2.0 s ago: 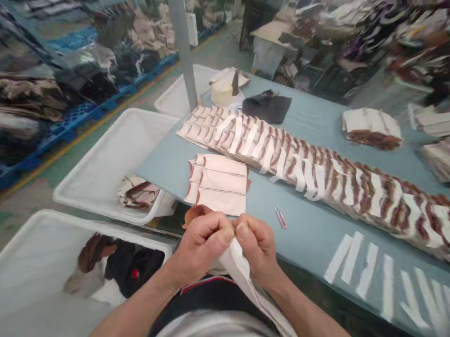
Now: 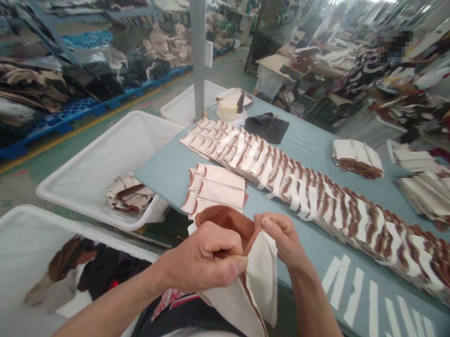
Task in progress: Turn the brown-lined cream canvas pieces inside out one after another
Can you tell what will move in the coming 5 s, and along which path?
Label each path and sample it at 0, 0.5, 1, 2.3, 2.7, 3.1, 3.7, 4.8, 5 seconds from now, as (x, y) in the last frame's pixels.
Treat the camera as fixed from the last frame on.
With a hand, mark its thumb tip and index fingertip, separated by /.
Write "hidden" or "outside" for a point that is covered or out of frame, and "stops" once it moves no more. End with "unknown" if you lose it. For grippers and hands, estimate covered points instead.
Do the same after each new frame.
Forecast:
brown-lined cream canvas piece: (239, 271) (230, 272) (226, 264) (114, 192) (128, 192) stops
brown-lined cream canvas piece: (221, 197) (221, 197) (221, 197) (221, 197) (221, 197) (233, 183) (285, 181) (250, 238) (243, 250)
left hand: (240, 264)/(217, 268) (224, 262)/(206, 271) (222, 254)/(207, 264) (86, 171)/(73, 167) (204, 201)/(201, 197) (213, 198)/(212, 196) (213, 186)/(212, 186) (231, 233)/(225, 245) (232, 244)/(228, 258)
right hand: (262, 217)/(267, 239) (226, 251)/(229, 253) (220, 240)/(230, 253) (240, 225)/(236, 232) (224, 230)/(226, 223) (226, 219)/(224, 209) (278, 209)/(269, 209) (239, 250)/(241, 251) (239, 245)/(241, 251)

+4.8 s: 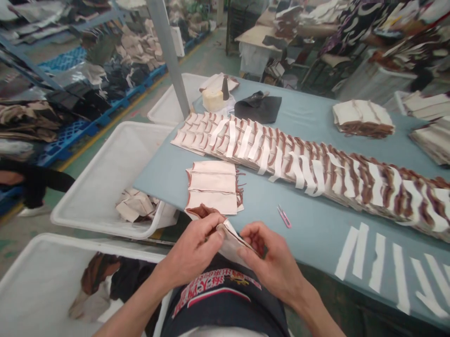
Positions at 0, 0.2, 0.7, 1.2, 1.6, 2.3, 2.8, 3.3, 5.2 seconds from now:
brown-lined cream canvas piece: (226, 240) (224, 247) (229, 260) (231, 269) (236, 268) (250, 292) (233, 259) (229, 282) hidden
left hand: (225, 231)/(222, 244) (225, 243)/(224, 258) (230, 253)/(221, 266) (228, 257)/(225, 272) (228, 261)/(224, 277) (231, 263)/(232, 270) (232, 255)/(235, 267) (227, 253)/(222, 273) unknown
right hand: (238, 246)/(242, 246) (230, 243)/(239, 247) (227, 249)/(240, 259) (235, 252)/(240, 261) (245, 257)/(242, 265) (239, 253)/(242, 262) (240, 254)/(242, 259) (235, 265)/(235, 268) (354, 251)/(360, 251)

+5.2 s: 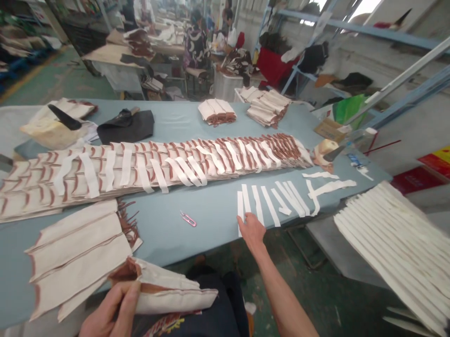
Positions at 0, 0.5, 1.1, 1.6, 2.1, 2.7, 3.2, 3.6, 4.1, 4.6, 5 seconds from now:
brown-lined cream canvas piece: hidden hidden (148, 279) (123, 287) (161, 283) (86, 324) (109, 306) (95, 275) (88, 264) (88, 264) (92, 265)
white fabric strip: (240, 208) (240, 204) (232, 208) (169, 231) (156, 253) (124, 244) (124, 271) (107, 268) (113, 249) (113, 249) (117, 250)
right hand: (241, 217)/(245, 214) (237, 212)/(241, 209) (229, 209)/(233, 206) (170, 228)/(175, 235) (163, 247)/(173, 253) (116, 244)/(126, 255) (121, 260)/(137, 271) (110, 258)/(122, 266) (111, 239)/(120, 249) (111, 239)/(119, 247) (114, 241)/(120, 249)

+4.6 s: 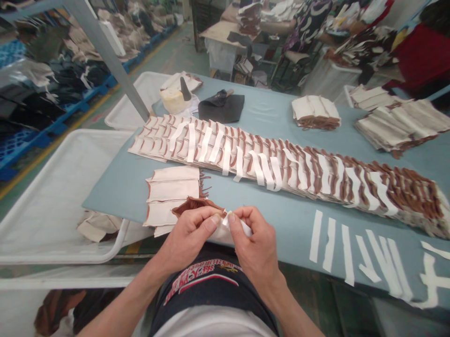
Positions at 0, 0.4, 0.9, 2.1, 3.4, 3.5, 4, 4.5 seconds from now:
brown-lined cream canvas piece: (214, 226) (215, 227) (212, 233) (201, 222) (224, 283) (223, 289) (235, 310) (237, 307)
white fabric strip: (232, 224) (234, 226) (237, 234) (221, 247) (239, 288) (238, 295) (235, 327) (241, 320)
left hand: (221, 218)/(225, 230) (220, 218)/(223, 231) (226, 231)/(227, 234) (215, 229)/(215, 237) (217, 245)/(224, 251) (216, 245)/(225, 251) (217, 273)/(239, 276) (212, 273)/(237, 262)
right hand: (233, 215)/(233, 223) (233, 218)/(233, 226) (233, 225)/(232, 230) (221, 220)/(224, 235) (230, 246)/(244, 253) (229, 248)/(246, 253) (229, 270)/(237, 268) (235, 258)/(243, 265)

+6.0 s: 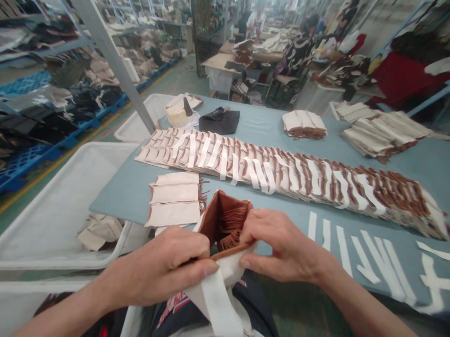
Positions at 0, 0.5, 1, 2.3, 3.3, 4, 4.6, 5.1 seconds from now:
brown-lined cream canvas piece: (225, 267) (232, 275) (242, 289) (220, 299) (220, 300) (220, 293) (219, 282) (217, 278)
white fabric strip: (219, 304) (214, 317) (207, 300) (175, 330) (175, 321) (176, 308) (184, 301) (182, 296)
left hand: (212, 260)/(188, 276) (202, 262)/(171, 282) (203, 229)/(198, 236) (228, 238)/(221, 256) (224, 246)/(223, 257) (216, 236)/(222, 247) (219, 244)/(231, 244) (220, 238)/(228, 236)
right hand: (236, 262)/(247, 257) (253, 257)/(260, 250) (259, 266)/(269, 262) (246, 244)/(252, 253) (234, 245)/(241, 254) (235, 238)/(239, 244) (235, 245)/(239, 249) (236, 236)/(238, 245)

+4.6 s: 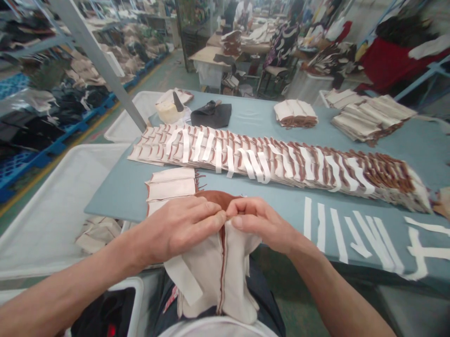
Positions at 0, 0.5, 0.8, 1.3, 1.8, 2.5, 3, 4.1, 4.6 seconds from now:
brown-lined cream canvas piece: (217, 260) (214, 256) (212, 255) (214, 255) (217, 258) (218, 252) (255, 241) (240, 251) (241, 257)
white fabric strip: (183, 279) (181, 275) (176, 270) (179, 273) (180, 279) (159, 290) hidden (210, 251) (210, 255)
left hand: (215, 226)/(227, 225) (215, 219)/(223, 217) (217, 209)/(207, 221) (224, 220)/(217, 224) (223, 234)/(208, 237) (214, 228)/(179, 235) (230, 216)/(224, 206) (229, 216)/(224, 229) (235, 222)/(228, 235)
right hand: (231, 225)/(235, 229) (231, 217)/(233, 226) (234, 218)/(229, 228) (236, 220)/(230, 232) (233, 229)/(230, 240) (246, 216)/(248, 218) (250, 202)/(261, 212) (230, 226)/(241, 219) (236, 223)/(247, 224)

